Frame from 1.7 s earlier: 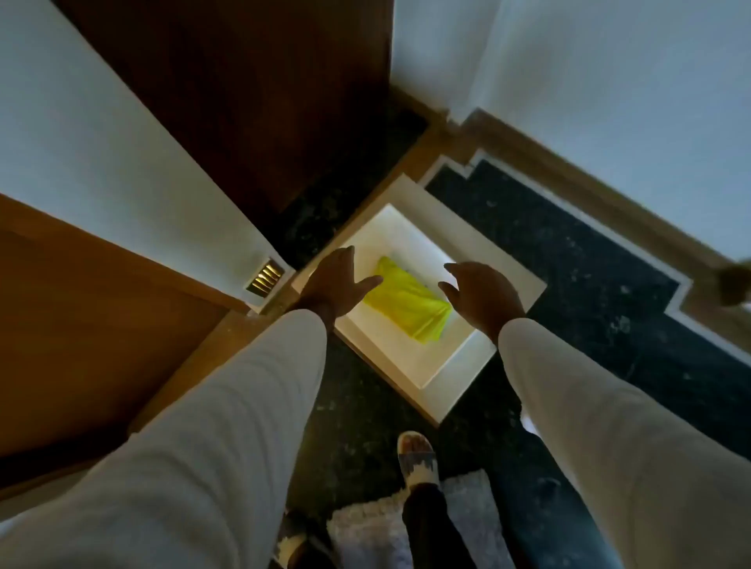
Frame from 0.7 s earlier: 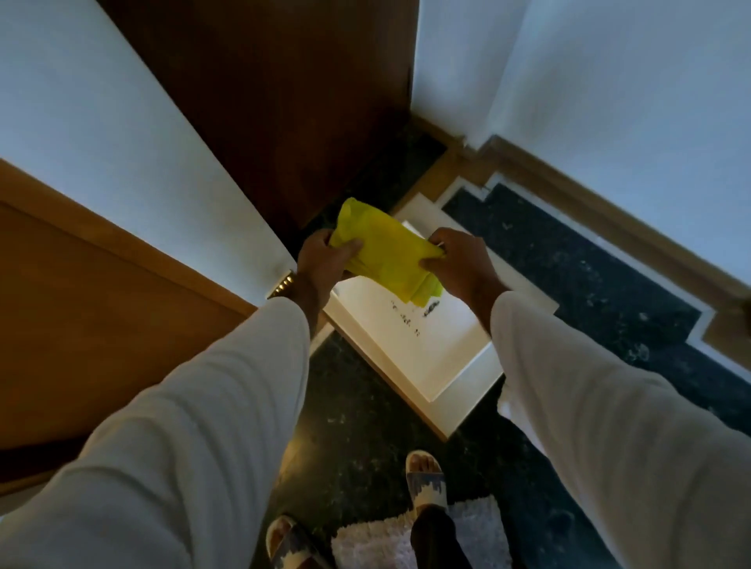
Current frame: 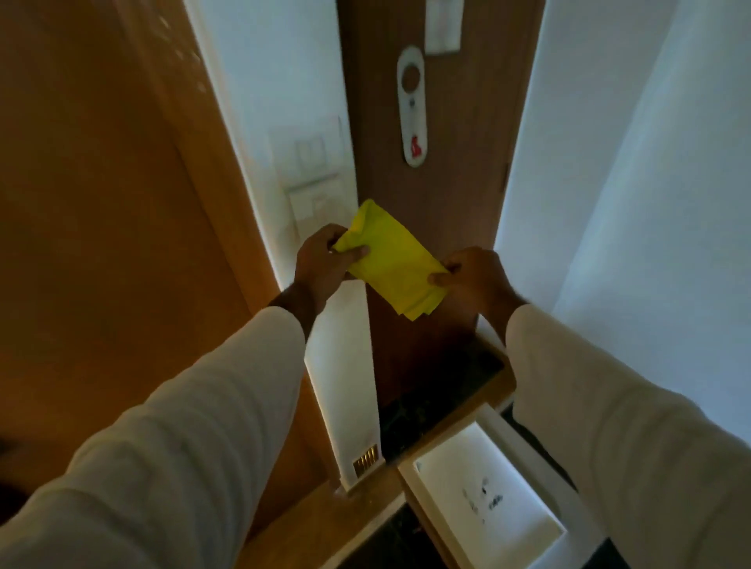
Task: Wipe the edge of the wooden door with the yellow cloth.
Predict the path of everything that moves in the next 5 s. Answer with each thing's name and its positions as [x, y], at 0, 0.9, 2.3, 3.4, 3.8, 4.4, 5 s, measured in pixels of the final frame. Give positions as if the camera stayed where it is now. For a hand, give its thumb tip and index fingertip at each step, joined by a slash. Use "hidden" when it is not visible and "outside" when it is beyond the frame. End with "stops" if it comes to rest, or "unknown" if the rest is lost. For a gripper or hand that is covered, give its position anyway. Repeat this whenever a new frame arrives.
yellow cloth: [393, 259] outside outside outside [171, 92] outside [156, 59]
left hand: [365, 249]/[356, 242] outside outside outside outside stops
right hand: [430, 279]/[444, 286] outside outside outside [179, 126]/[188, 84] outside [172, 99]/[169, 43]

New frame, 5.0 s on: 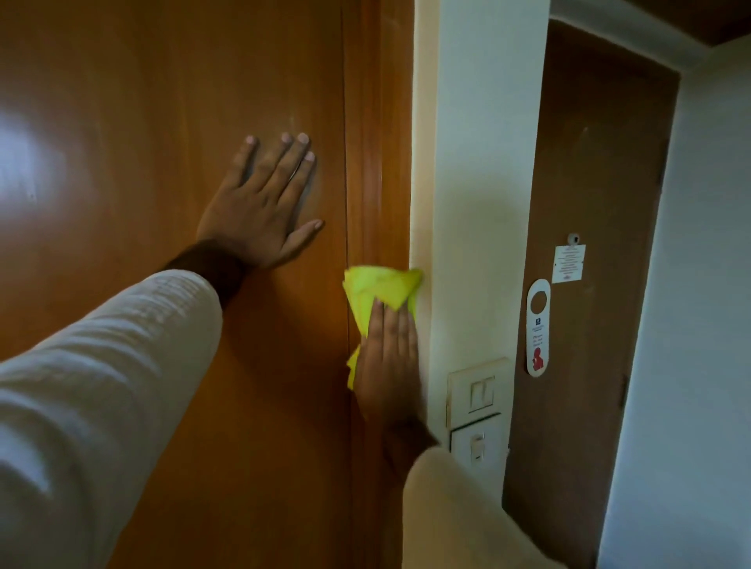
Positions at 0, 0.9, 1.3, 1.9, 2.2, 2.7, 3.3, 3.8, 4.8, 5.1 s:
yellow cloth: [380, 319] [375, 121] [378, 291] [376, 134] [377, 164] [378, 265] [377, 148] [377, 243] [377, 261] [409, 254]
left hand: [322, 216]/[306, 143] [320, 215]/[305, 141] [321, 216]/[305, 143] [321, 216]/[306, 142] [322, 216]/[306, 142] [321, 216]/[305, 143] [321, 216]/[306, 142] [328, 206]/[310, 142] [362, 221]/[359, 210] [362, 218]/[361, 205]
right hand: [368, 338]/[385, 301] [372, 136]/[385, 86] [367, 311]/[384, 271] [364, 152]/[386, 104] [366, 185]/[386, 136] [364, 284]/[382, 241] [363, 169]/[385, 118] [348, 272]/[384, 224] [393, 271]/[408, 226] [432, 297]/[443, 285]

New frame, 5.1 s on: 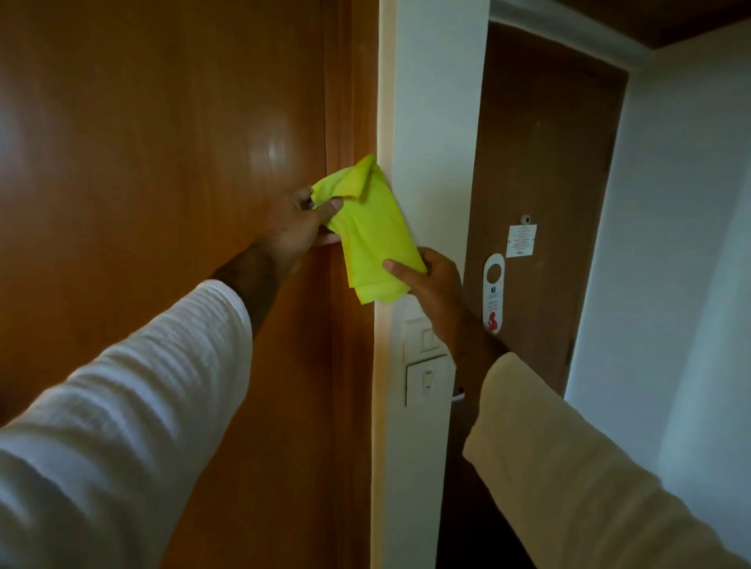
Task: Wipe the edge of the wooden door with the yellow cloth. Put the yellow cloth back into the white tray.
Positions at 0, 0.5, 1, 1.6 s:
yellow cloth: [371, 230] [458, 307] [554, 459] outside
left hand: [337, 203]/[336, 193] [413, 308]/[415, 301] [516, 456]/[508, 449] outside
right hand: [386, 261]/[396, 253] [496, 309]/[493, 303] [602, 471]/[598, 464] outside

